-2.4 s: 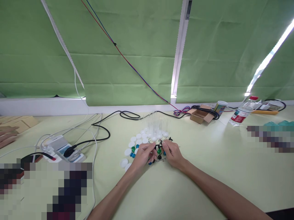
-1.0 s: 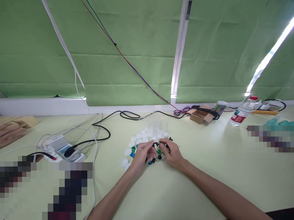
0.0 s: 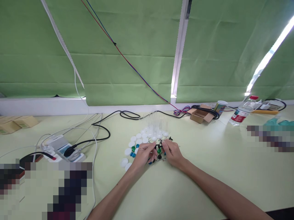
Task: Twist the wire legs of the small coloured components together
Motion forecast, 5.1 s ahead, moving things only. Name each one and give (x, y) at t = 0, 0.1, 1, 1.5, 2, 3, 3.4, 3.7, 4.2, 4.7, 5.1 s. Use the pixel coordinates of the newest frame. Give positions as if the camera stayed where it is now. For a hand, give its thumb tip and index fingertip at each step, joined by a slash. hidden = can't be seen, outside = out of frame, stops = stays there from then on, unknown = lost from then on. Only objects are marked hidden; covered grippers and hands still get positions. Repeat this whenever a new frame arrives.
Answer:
right hand: (163, 143)/(164, 152) (164, 142)/(164, 153) (162, 144)/(158, 141) (162, 143)/(161, 149) (164, 142)/(165, 152) (161, 144)/(158, 143) (162, 143)/(163, 151) (163, 142)/(165, 152) (163, 142)/(160, 144) (160, 145)/(157, 141) (161, 144)/(158, 144)

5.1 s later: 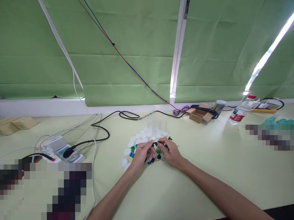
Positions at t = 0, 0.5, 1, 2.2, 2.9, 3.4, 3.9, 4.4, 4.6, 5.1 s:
right hand: (160, 144)/(157, 144) (161, 143)/(163, 151) (162, 142)/(164, 153) (160, 145)/(157, 143) (162, 143)/(164, 153) (163, 141)/(163, 152) (160, 145)/(157, 141) (160, 144)/(157, 144) (161, 143)/(159, 147) (162, 142)/(164, 151)

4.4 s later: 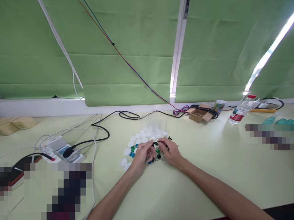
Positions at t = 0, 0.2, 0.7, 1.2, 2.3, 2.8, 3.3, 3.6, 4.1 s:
left hand: (154, 140)/(155, 153) (155, 141)/(156, 154) (156, 142)/(157, 154) (153, 139)/(155, 152) (156, 151)/(160, 156) (160, 149)/(162, 156) (163, 150)/(159, 158) (164, 152)/(160, 156) (163, 149)/(154, 160)
right hand: (160, 143)/(157, 144) (160, 143)/(159, 147) (162, 141)/(164, 151) (159, 145)/(157, 142) stops

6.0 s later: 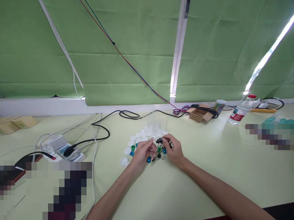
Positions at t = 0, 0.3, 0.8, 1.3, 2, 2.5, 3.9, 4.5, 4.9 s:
left hand: (155, 138)/(156, 152) (154, 138)/(154, 153) (154, 138)/(153, 153) (154, 137)/(152, 152) (152, 137)/(150, 150) (152, 137)/(151, 152) (152, 137)/(150, 153) (153, 138)/(150, 153) (155, 139)/(152, 154)
right hand: (164, 139)/(162, 141) (163, 140)/(162, 142) (163, 140)/(164, 147) (164, 139)/(163, 145) (162, 142)/(159, 137) (162, 141)/(160, 138) (162, 141)/(160, 140) stops

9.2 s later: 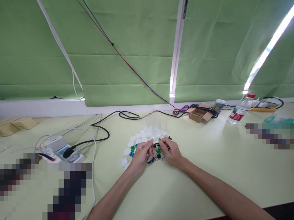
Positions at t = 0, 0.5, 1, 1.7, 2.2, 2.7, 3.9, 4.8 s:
right hand: (161, 143)/(160, 147) (162, 142)/(165, 152) (159, 146)/(157, 142) (161, 143)/(162, 152) (161, 143)/(163, 153) (159, 145)/(156, 144) (159, 145)/(156, 142) (161, 142)/(162, 153)

